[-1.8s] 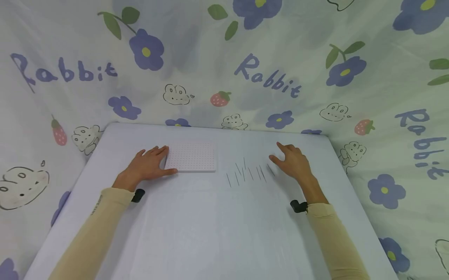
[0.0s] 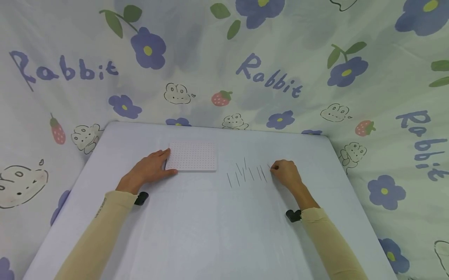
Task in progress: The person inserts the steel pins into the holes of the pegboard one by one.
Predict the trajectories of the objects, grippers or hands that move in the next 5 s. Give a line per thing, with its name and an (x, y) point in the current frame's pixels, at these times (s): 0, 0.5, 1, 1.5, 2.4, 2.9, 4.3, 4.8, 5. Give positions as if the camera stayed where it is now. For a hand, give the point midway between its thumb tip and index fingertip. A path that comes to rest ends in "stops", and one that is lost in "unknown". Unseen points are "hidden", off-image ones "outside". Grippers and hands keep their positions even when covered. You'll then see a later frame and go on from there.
thin steel pin: (270, 168) (269, 169) (268, 172) (267, 170) (234, 152) (217, 151) (211, 151) stops
right hand: (265, 171) (266, 172) (266, 173) (265, 169) (229, 146) (212, 146) (204, 151) (227, 142) (244, 144)

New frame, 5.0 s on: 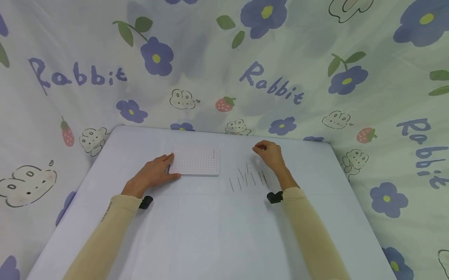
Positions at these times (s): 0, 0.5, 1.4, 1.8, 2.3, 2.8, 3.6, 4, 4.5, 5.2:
thin steel pin: (264, 177) (264, 177) (263, 175) (262, 176) (260, 171) (243, 158) (217, 157) stops
right hand: (246, 148) (257, 168) (257, 174) (256, 175) (255, 168) (236, 154) (210, 154) (208, 156) (208, 158) (251, 165)

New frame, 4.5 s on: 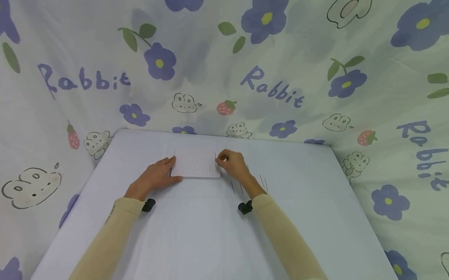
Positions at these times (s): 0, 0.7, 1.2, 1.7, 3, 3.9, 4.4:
thin steel pin: (267, 184) (267, 184) (267, 184) (267, 183) (264, 183) (251, 171) (226, 160)
right hand: (210, 160) (252, 167) (260, 183) (261, 187) (263, 187) (248, 175) (221, 165)

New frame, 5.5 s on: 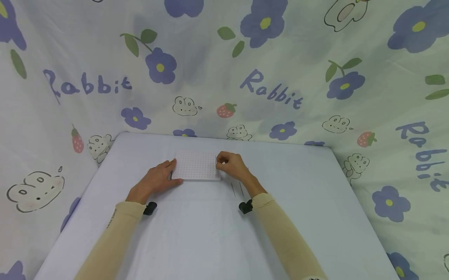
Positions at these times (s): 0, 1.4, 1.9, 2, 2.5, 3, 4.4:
right hand: (210, 165) (209, 167) (212, 165) (214, 164) (230, 158) (248, 159) (253, 184)

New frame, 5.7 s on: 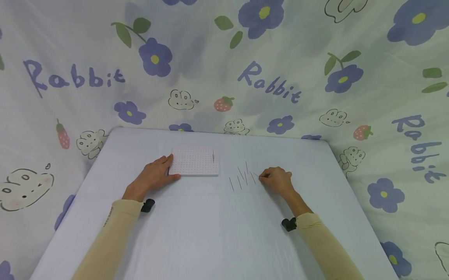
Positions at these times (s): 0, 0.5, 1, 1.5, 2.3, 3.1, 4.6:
thin steel pin: (257, 177) (257, 175) (257, 176) (257, 175) (256, 173) (232, 153) (210, 150)
right hand: (253, 179) (253, 178) (254, 179) (254, 179) (254, 177) (228, 158) (203, 148)

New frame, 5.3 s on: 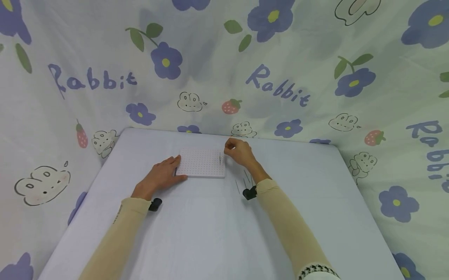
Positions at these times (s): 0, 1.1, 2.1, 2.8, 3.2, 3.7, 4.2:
right hand: (217, 150) (213, 154) (233, 149) (253, 167) (256, 179) stops

